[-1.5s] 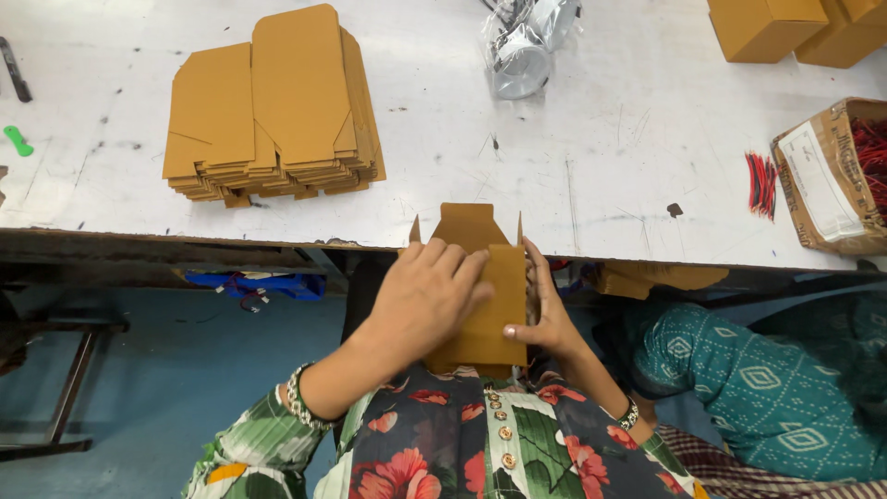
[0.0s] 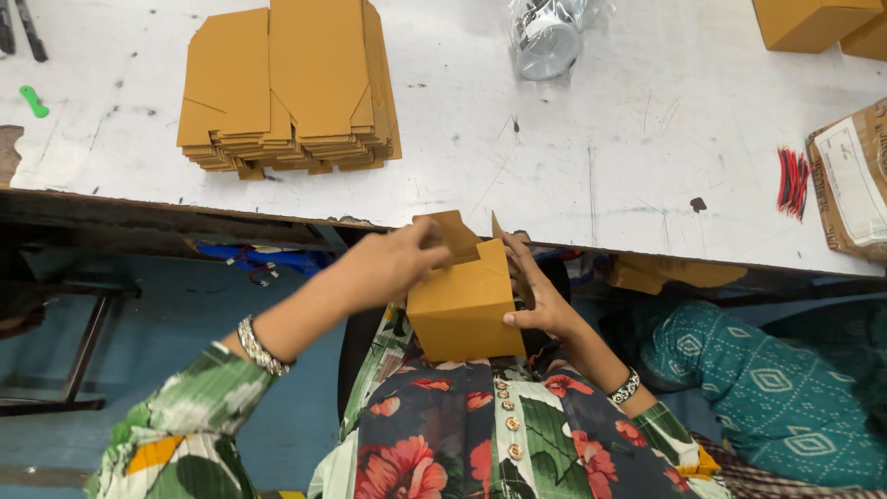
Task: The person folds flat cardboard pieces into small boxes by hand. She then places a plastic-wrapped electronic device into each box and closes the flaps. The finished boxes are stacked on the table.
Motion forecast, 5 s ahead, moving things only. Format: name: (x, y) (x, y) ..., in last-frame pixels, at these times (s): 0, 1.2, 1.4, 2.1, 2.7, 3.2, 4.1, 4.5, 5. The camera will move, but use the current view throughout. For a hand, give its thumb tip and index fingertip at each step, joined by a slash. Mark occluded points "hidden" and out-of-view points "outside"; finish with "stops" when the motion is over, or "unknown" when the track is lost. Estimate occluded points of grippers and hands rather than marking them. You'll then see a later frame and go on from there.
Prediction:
brown cardboard box: (464, 294) (489, 311) (493, 307) (511, 303) (495, 308) (488, 315) (490, 321) (488, 321) (469, 313)
left hand: (423, 278)/(440, 260) (457, 275)/(469, 268) (460, 267)/(470, 262) (467, 265)/(487, 265) (478, 301)/(477, 277) (469, 306)/(467, 268) (477, 323)/(479, 269) (474, 317)/(474, 269) (448, 301)/(445, 265)
right hand: (507, 319)/(502, 232) (534, 363)/(531, 277) (539, 366)/(543, 281) (519, 221)/(524, 221) (528, 305)/(524, 268) (504, 315)/(510, 274) (495, 322)/(499, 268) (485, 319)/(491, 271) (561, 288)/(545, 267)

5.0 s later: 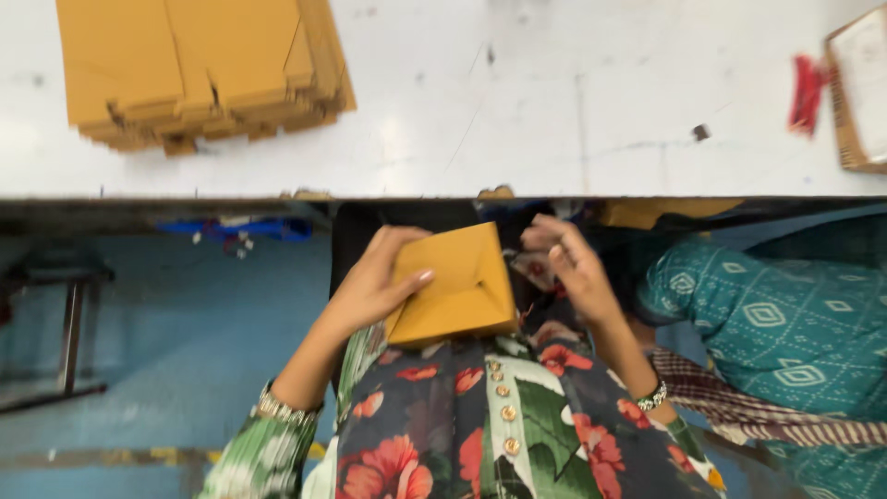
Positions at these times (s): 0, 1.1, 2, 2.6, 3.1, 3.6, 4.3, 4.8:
brown cardboard box: (455, 284) (666, 14) stops
brown cardboard box: (191, 50) (191, 50) (191, 50) outside outside (138, 8) outside outside
left hand: (429, 275)/(423, 234) (264, 88)/(236, 51) (126, 68)/(90, 67) (120, 46)/(84, 24) outside (339, 105)/(279, 33) outside outside
right hand: (555, 248)/(537, 222) (658, 69)/outside (494, 210)/(505, 175) (494, 219)/(505, 177) (499, 214)/(506, 179) (495, 213)/(503, 179) (495, 219)/(502, 184) (507, 183)/(515, 157)

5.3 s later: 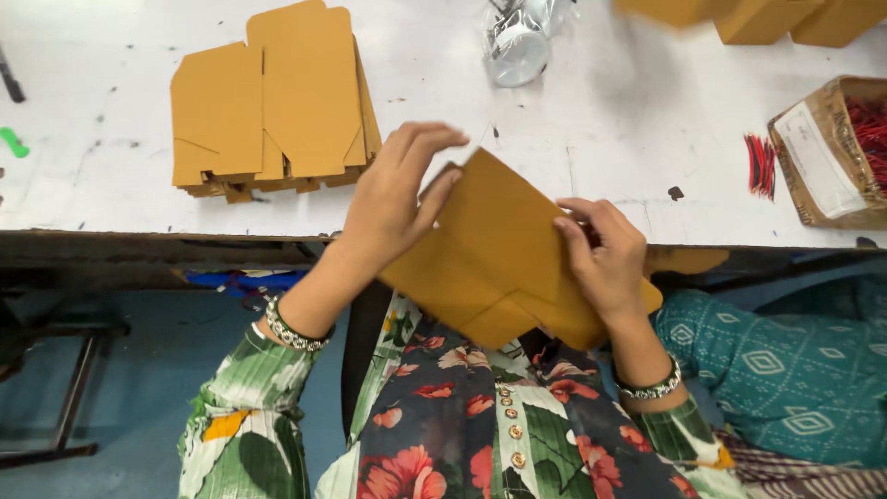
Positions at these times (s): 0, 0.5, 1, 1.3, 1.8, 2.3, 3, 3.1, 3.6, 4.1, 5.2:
brown cardboard box: (506, 256) (503, 272) (487, 275) (462, 284) (472, 283) (465, 299) (470, 309) (469, 309) (482, 315) (493, 322) (486, 321)
left hand: (454, 178)/(459, 149) (442, 241)/(436, 208) (459, 262)/(449, 241) (483, 275)/(479, 248) (469, 270)/(483, 236) (455, 300)/(476, 278) (396, 238)/(399, 218) (418, 253)/(432, 237) (444, 272)/(461, 274) (453, 283)/(468, 278) (467, 314)/(467, 280)
right hand: (557, 216)/(565, 196) (571, 239)/(568, 233) (541, 250)/(550, 226) (495, 323)/(501, 233) (494, 311)/(503, 253) (492, 338)/(510, 264) (509, 354)/(510, 273) (511, 354)/(511, 271) (521, 372)/(523, 289) (511, 260)/(521, 249) (495, 311)/(489, 280)

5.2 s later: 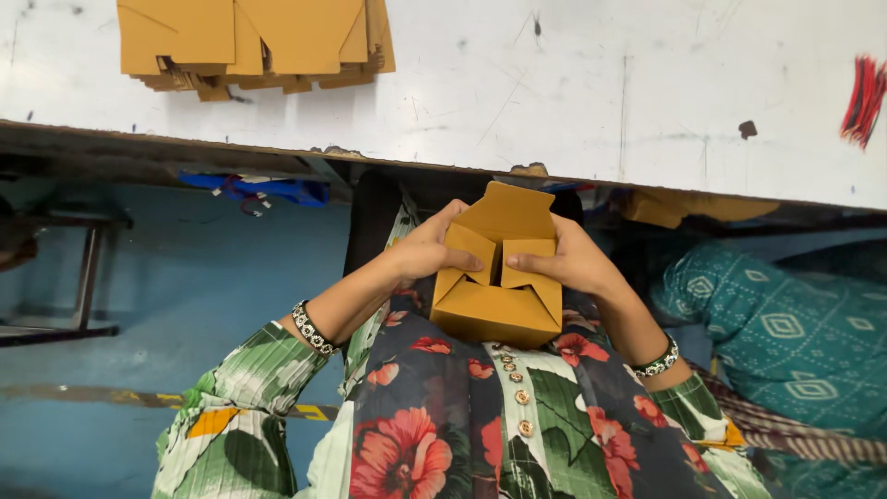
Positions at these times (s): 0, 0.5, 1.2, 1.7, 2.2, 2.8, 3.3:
brown cardboard box: (499, 270) (514, 273) (507, 297) (502, 284) (472, 276) (437, 289) (718, 60)
left hand: (481, 265)/(483, 226) (489, 266)/(501, 212) (486, 298)/(500, 233) (490, 278)/(497, 226) (441, 259)/(440, 219) (356, 255)/(346, 231) (403, 195)/(396, 172)
right hand: (512, 263)/(507, 226) (533, 257)/(533, 217) (505, 297)/(508, 229) (507, 265)/(503, 224) (561, 254)/(545, 224) (528, 286)/(561, 196) (707, 115)/(731, 74)

